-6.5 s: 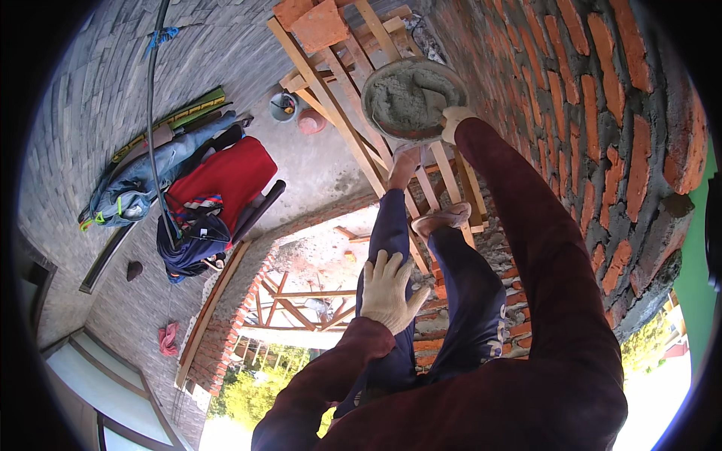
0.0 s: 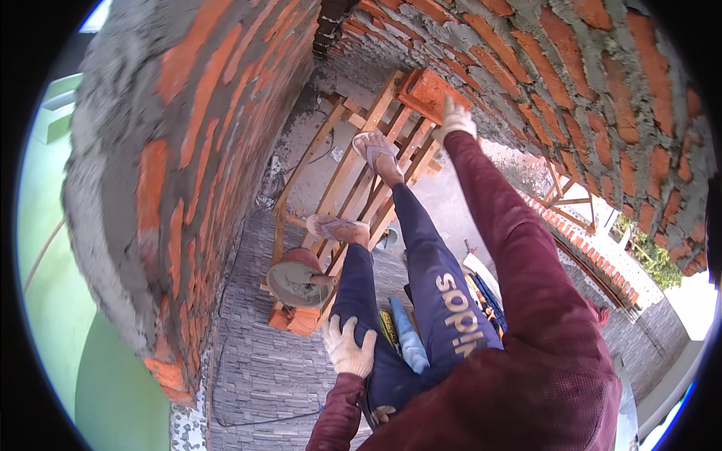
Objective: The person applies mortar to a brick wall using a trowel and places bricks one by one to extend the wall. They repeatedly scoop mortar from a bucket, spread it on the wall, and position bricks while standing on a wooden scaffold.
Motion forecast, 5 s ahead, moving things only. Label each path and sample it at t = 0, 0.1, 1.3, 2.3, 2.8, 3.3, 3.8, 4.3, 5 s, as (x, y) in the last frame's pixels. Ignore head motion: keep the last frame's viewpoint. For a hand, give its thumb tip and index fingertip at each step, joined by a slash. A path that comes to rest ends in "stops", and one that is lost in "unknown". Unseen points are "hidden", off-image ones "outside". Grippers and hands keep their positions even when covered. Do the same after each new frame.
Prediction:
steel trowel with wooden handle: (309, 278) (309, 278) (309, 278) (309, 278) (309, 278) (309, 278) (316, 292) (176, 53) hidden
red clay brick with pale marks: (435, 96) (435, 96) (406, 320) (126, 93) (102, 94) (91, 119) (91, 119) (91, 119) (102, 103)
left hand: (375, 334)/(356, 319) (369, 331)/(352, 315) (321, 435)/(399, 315) (144, 178)/(87, 100) unknown
right hand: (437, 132)/(450, 96) (443, 115)/(454, 74) (493, 358)/(387, 282) (453, 249)/(442, 223) (424, 253)/(413, 232) (314, 274)/(315, 258) (323, 283)/(330, 273) (502, 271)/(507, 157) (203, 53)/outside

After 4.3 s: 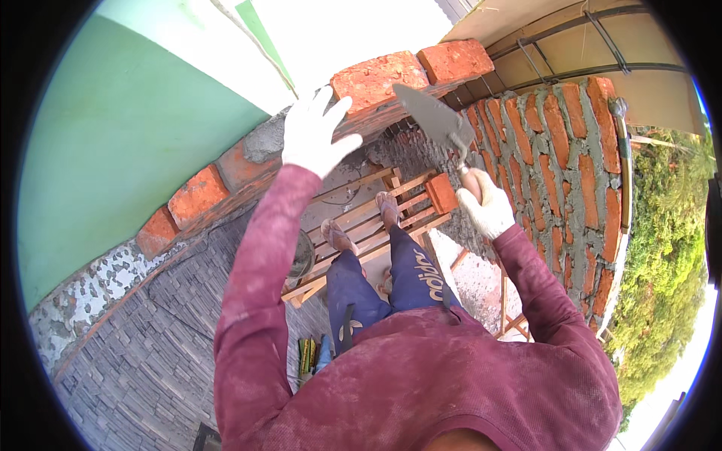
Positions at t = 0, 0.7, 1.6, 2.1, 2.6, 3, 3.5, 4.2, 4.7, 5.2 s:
steel trowel with wooden handle: (439, 120) (413, 69) (384, 51) (401, 47) (432, 84) (432, 102) (407, 31) (431, 107) (321, 231) (289, 234)
left hand: (352, 143)/(346, 106) (364, 118)/(371, 89) (348, 122)/(348, 97) (348, 121)/(348, 96) (324, 121)/(315, 100) (315, 276)/(311, 266) (308, 316)/(307, 313) (298, 296)/(296, 290) (391, 288)/(367, 280) (382, 277)/(370, 276)
right hand: (458, 195)/(467, 176) (436, 121)/(442, 115) (407, 114)/(414, 106) (415, 106)/(423, 102) (453, 135)/(454, 126) (439, 123)/(441, 115) (436, 46)/(437, 37) (471, 168)/(469, 152) (346, 228)/(345, 222) (295, 225)/(298, 221)

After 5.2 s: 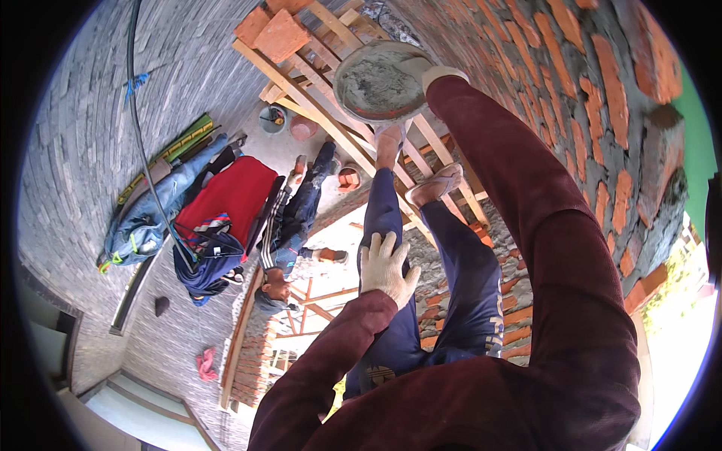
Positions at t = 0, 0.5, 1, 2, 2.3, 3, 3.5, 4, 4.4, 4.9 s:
steel trowel with wooden handle: (413, 70) (391, 98) (437, 131) (657, 236) (672, 221) (662, 260) (645, 181) (600, 244) (429, 76) (393, 90)
left hand: (417, 269)/(407, 245) (413, 268)/(404, 242) (400, 258)/(393, 237) (404, 236)/(397, 213) (404, 235)/(397, 211) (405, 234)/(398, 210) (405, 238)/(398, 215) (398, 247)/(394, 226) (411, 257)/(403, 236) (414, 260)/(408, 238)
right hand: (430, 79)/(431, 79) (411, 110)/(415, 110) (465, 186)/(463, 166) (630, 304)/(637, 291) (654, 290)/(644, 287) (648, 315)/(632, 312) (610, 257)/(610, 243) (574, 286)/(584, 277) (471, 120)/(470, 108) (415, 101)/(416, 101)

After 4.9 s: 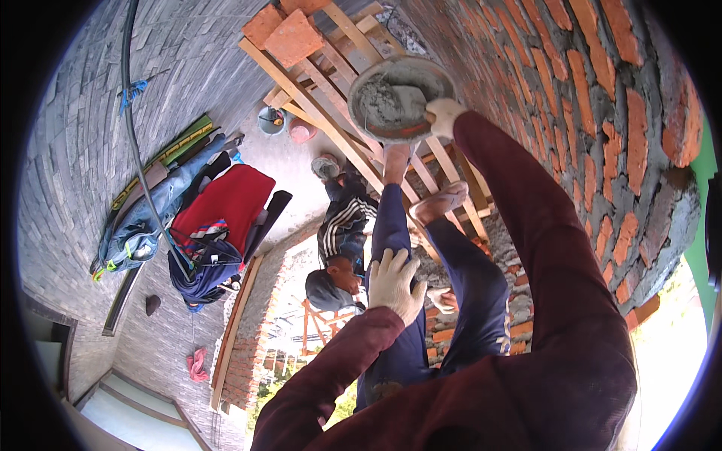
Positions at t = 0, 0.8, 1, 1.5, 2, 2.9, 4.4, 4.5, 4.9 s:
steel trowel with wooden handle: (406, 103) (609, 259) (687, 268) (658, 224) (681, 203) (647, 278) (619, 255) (611, 275) (471, 143)
left hand: (423, 282)/(417, 260) (423, 262)/(413, 238) (459, 240)/(443, 197) unknown
right hand: (428, 116)/(429, 116) (583, 339)/(584, 317) (647, 311)/(665, 295) (630, 264)/(608, 258) (660, 252)/(639, 232) (628, 305)/(606, 302) (589, 304)/(593, 294) (582, 317)/(587, 309) (500, 185)/(497, 174)

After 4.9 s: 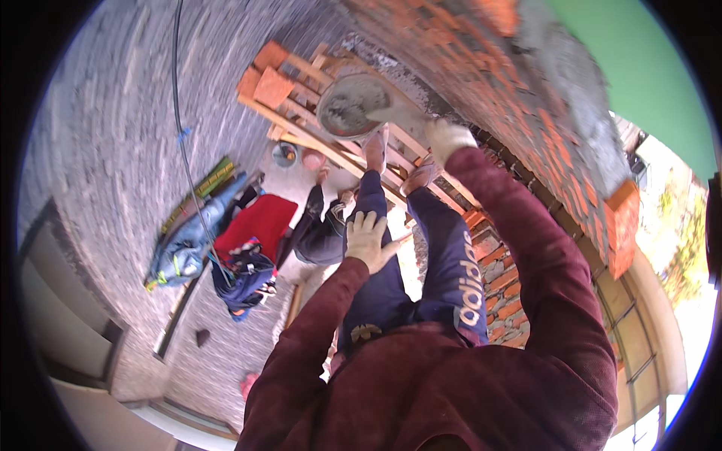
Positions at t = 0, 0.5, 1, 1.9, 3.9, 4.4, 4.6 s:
steel trowel with wooden handle: (400, 117) (367, 92) (369, 110) (591, 47) (555, 141) (578, 162) (557, 130)
left hand: (395, 243)/(382, 218) (398, 237)/(386, 217) (388, 231)/(382, 214) (351, 207)/(339, 190) unknown
right hand: (434, 139)/(432, 132) (387, 100)/(386, 98) (401, 122)/(395, 117) (582, 127)/(594, 120) (550, 190)/(552, 188) (552, 190)/(534, 188) (523, 173)/(498, 172)

